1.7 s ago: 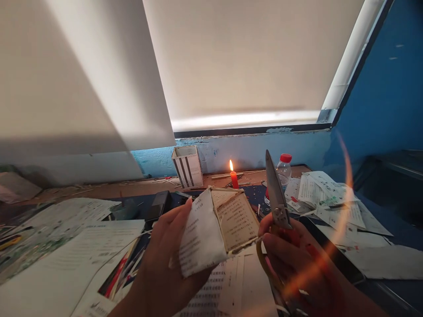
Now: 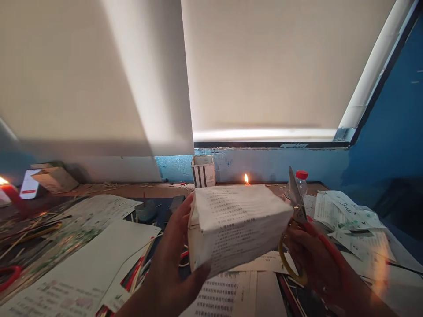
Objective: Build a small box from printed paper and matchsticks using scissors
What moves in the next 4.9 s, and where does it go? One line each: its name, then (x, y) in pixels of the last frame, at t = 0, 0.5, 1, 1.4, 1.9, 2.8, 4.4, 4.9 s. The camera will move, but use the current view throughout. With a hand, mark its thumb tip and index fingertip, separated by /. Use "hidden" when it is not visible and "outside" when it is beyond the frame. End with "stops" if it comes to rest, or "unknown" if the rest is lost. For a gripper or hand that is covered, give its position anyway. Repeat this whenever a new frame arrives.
printed paper box: (237, 227) (214, 260) (231, 258) (237, 259) (234, 263) (234, 267) hidden (236, 279)
scissors with red and yellow handles: (300, 218) (289, 222) (284, 233) (282, 240) (282, 244) (284, 248) (263, 270) (284, 277)
left hand: (209, 263)/(193, 201) (202, 303)/(201, 210) (215, 307)/(216, 212) (220, 315)/(218, 216) outside/(216, 215) outside/(216, 220) unknown
right hand: (290, 226)/(291, 236) (275, 229)/(275, 232) (277, 248)/(274, 226) (280, 260)/(271, 234) (282, 270)/(271, 236) (282, 268)/(276, 244) (271, 259)/(264, 256) outside

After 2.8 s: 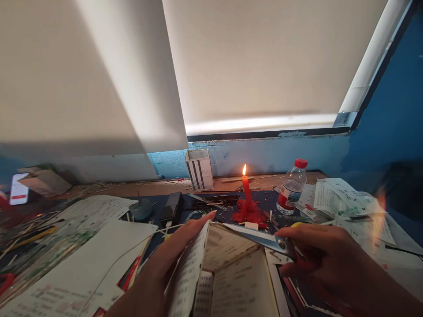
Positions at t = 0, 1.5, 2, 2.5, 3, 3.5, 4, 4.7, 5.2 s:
printed paper box: (225, 275) hidden (226, 290) (229, 309) (222, 270) (228, 260) (229, 264) (224, 262) (231, 272)
scissors with red and yellow handles: (283, 244) (261, 266) (284, 276) stops
small pink thread snips: hidden outside outside (319, 288) (247, 217) (221, 212) (221, 217) (226, 214) (298, 209)
right hand: (281, 267)/(275, 241) (269, 256)/(262, 252) outside unknown

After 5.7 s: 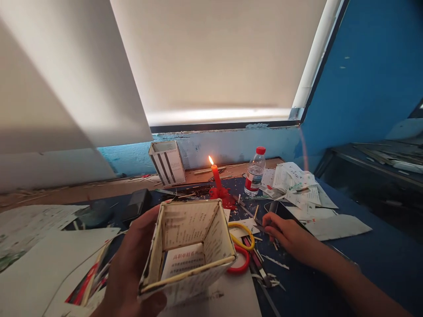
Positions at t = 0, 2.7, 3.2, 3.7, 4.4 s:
printed paper box: (188, 251) (189, 258) (189, 253) (180, 257) (181, 240)
small pink thread snips: (273, 214) (290, 262) (274, 249) (254, 204) (202, 195)
left hand: (168, 280)/(163, 210) (170, 282)/(162, 212) (160, 292)/(164, 211) (125, 312)/(163, 208) (142, 297)/(161, 205)
right hand: (266, 226)/(265, 231) (288, 240)/(282, 232) (287, 258)/(275, 253) (250, 195)/(245, 201) (189, 206)/(180, 192)

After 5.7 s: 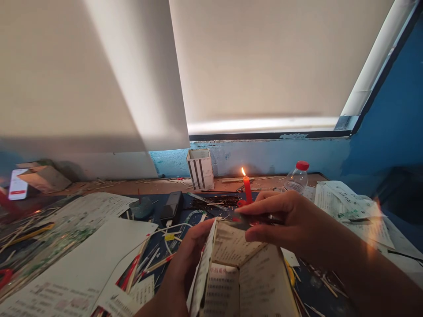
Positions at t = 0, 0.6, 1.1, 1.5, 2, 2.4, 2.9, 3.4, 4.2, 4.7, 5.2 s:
printed paper box: (241, 271) (242, 274) (245, 276) (244, 276) (246, 276) (246, 276) (247, 276) (246, 274) hidden hidden (204, 234)
small pink thread snips: (252, 219) (256, 225) (256, 229) (258, 226) (258, 228) (257, 230) (261, 226) (258, 226) (269, 201) (255, 212) (259, 210)
left hand: (203, 260)/(212, 226) outside/(220, 229) outside/(223, 232) stops
right hand: (244, 234)/(233, 214) (243, 238)/(230, 222) (242, 245)/(228, 229) (245, 242)/(233, 222) (245, 240)/(233, 224) (246, 245)/(233, 225) (251, 240)/(239, 222) (246, 238)/(233, 224) (264, 213)/(253, 202) (241, 227)/(240, 219) (251, 232)/(244, 211)

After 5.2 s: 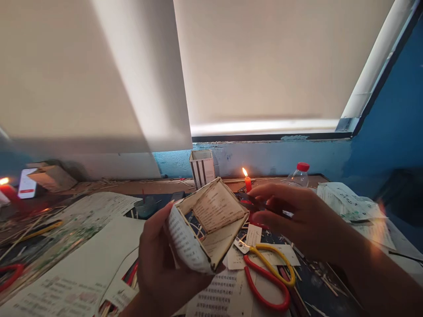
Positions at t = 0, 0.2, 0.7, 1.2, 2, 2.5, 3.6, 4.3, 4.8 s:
printed paper box: (208, 227) (207, 227) (211, 225) (215, 227) (216, 227) (216, 228) (215, 244) (213, 246) (215, 247)
small pink thread snips: (259, 206) (252, 232) (244, 234) (241, 235) (237, 236) (236, 237) (263, 197) (251, 223) (258, 210)
left hand: (218, 264)/(174, 206) (220, 268)/(177, 205) (218, 264)/(185, 204) (218, 263)/(189, 205) (219, 258)/(194, 204) (219, 261)/(194, 204) (203, 229)/(198, 202) (199, 219)/(194, 202) (197, 222)/(194, 204)
right hand: (252, 225)/(245, 207) (252, 251)/(235, 226) (245, 247)/(228, 227) (246, 243)/(231, 226) (244, 247)/(229, 231) (241, 253)/(224, 231) (258, 199)/(255, 200) (249, 222)/(239, 202) (255, 222)/(239, 203)

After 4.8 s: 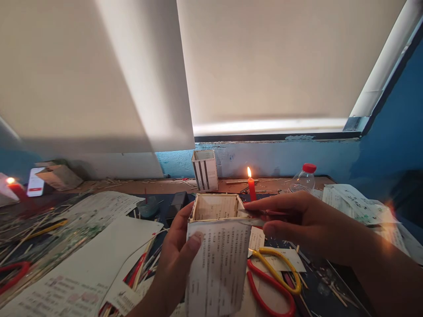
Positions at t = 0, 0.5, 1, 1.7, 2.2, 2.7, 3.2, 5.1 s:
small pink thread snips: (264, 217) (261, 229) (258, 228) (257, 232) (256, 231) (263, 231) (256, 236) outside
left hand: (199, 229)/(196, 207) (203, 234)/(196, 207) (204, 234)/(197, 207) (203, 243)/(198, 207) (202, 243)/(197, 209) (203, 246)/(198, 208) (206, 247)/(200, 208) unknown
right hand: (261, 231)/(243, 208) (258, 245)/(241, 218) (257, 242)/(240, 223) (251, 249)/(233, 228) (252, 246)/(235, 227) (256, 248)/(237, 215) (245, 254)/(230, 229) outside/(402, 289)

